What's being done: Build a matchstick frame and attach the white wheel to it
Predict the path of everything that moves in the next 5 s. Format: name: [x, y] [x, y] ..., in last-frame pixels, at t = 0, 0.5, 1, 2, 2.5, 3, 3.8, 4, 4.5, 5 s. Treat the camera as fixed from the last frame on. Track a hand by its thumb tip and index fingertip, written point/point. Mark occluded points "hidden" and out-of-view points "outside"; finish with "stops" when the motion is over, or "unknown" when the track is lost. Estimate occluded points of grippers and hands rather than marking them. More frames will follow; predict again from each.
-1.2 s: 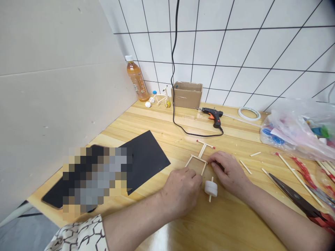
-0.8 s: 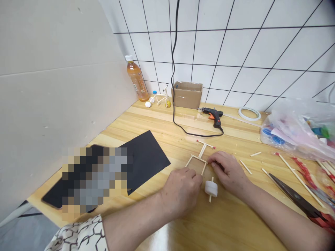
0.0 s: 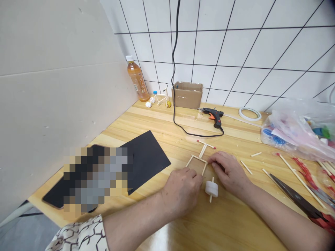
left hand: [195, 184]/[195, 188] [195, 184]/[195, 188] [195, 184]/[195, 188] [194, 181]/[193, 183] [179, 170]/[179, 176] [181, 169]/[180, 175] [183, 171]/[181, 175] [183, 171]/[180, 175] stops
right hand: [214, 162]/[209, 165] [214, 162]/[209, 165] [214, 162]/[209, 165] [214, 162]/[208, 165] [214, 162]/[208, 165] [214, 162]/[208, 165] [212, 157]/[204, 158] [210, 158]/[203, 159] [207, 157]/[199, 156] [207, 157]/[198, 156]

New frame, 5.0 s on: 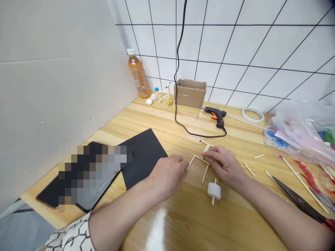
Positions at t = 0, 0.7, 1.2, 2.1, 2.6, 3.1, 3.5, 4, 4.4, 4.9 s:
left hand: [186, 169]/[183, 174] [185, 169]/[183, 174] [186, 175]/[201, 153] [186, 172]/[203, 153] [186, 173]/[203, 153] [187, 173]/[203, 154] stops
right hand: [210, 158]/[201, 157] [210, 159]/[201, 157] [207, 181]/[205, 154] [203, 183]/[203, 154] [204, 181]/[203, 155] [204, 181]/[203, 155] [204, 179]/[202, 155] stops

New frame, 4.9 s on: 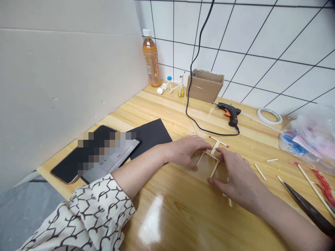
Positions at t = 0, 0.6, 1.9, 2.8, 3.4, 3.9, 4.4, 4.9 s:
left hand: [197, 169]/[215, 153] [196, 169]/[214, 152] [196, 168]/[216, 154] [196, 169]/[215, 154] [196, 169]/[216, 154] [200, 162]/[215, 148] [204, 145]/[207, 142] [226, 158]/[228, 156]
right hand: [213, 175]/[213, 153] [213, 176]/[213, 154] [213, 175]/[213, 153] [213, 175]/[213, 154] [213, 176]/[213, 153] [216, 168]/[221, 148] [226, 160]/[228, 149] [239, 180]/[239, 165]

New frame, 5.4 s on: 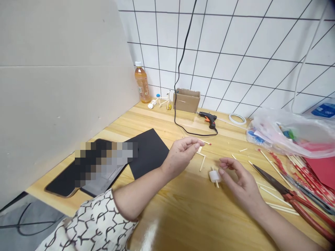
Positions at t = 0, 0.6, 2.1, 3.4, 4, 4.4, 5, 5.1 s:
left hand: [202, 144]/[205, 146] [201, 150]/[199, 148] [196, 143]/[196, 144] [186, 141]/[192, 139] [189, 139]/[191, 140] [188, 143]/[192, 141] [187, 139]/[190, 138] [186, 140]/[190, 138]
right hand: [221, 170]/[221, 162] [220, 170]/[218, 164] [219, 170]/[217, 165] [217, 173]/[216, 166] stops

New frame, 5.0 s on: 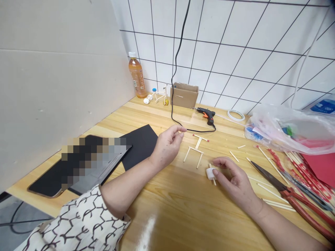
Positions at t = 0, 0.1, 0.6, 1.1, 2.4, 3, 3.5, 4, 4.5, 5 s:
short cut wooden stick: [234, 156] [234, 156] [234, 156] [234, 156] [234, 156] [234, 156] [234, 156] [239, 149] stops
left hand: [183, 135]/[187, 134] [183, 136]/[187, 134] [184, 136]/[187, 136] [183, 138]/[186, 138] [184, 139]/[190, 138] [186, 142]/[190, 139] [187, 147]/[193, 148] [189, 152]/[193, 154] [190, 152]/[194, 154] [189, 149]/[191, 152]
right hand: [214, 170]/[213, 164] [214, 170]/[213, 164] [214, 170]/[212, 164] [214, 170]/[213, 164] [215, 169]/[213, 165] [222, 163]/[221, 159] [239, 155]/[238, 156] [243, 152]/[241, 155] [243, 149]/[238, 151] [241, 148]/[238, 149]

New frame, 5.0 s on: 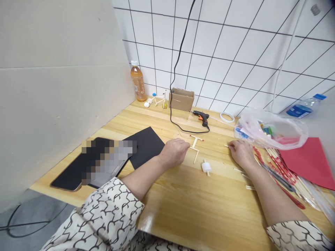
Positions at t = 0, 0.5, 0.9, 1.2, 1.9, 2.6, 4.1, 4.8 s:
white wheel on a stick axle: [206, 167] [206, 167] [206, 167] [206, 167] [206, 168] [200, 174] [198, 176] [198, 176]
left hand: [187, 148]/[188, 150] [183, 149]/[185, 151] [183, 155]/[185, 156] [183, 155]/[183, 157] [182, 158]/[179, 157] [191, 163]/[185, 162] [197, 187]/[190, 175] [202, 184]/[189, 173]
right hand: [230, 146]/[228, 146] [217, 153]/[215, 150] [215, 170]/[202, 162] [214, 168]/[200, 161] [213, 171]/[201, 163] [206, 177]/[203, 176] [206, 167]/[206, 171] [203, 143]/[204, 145]

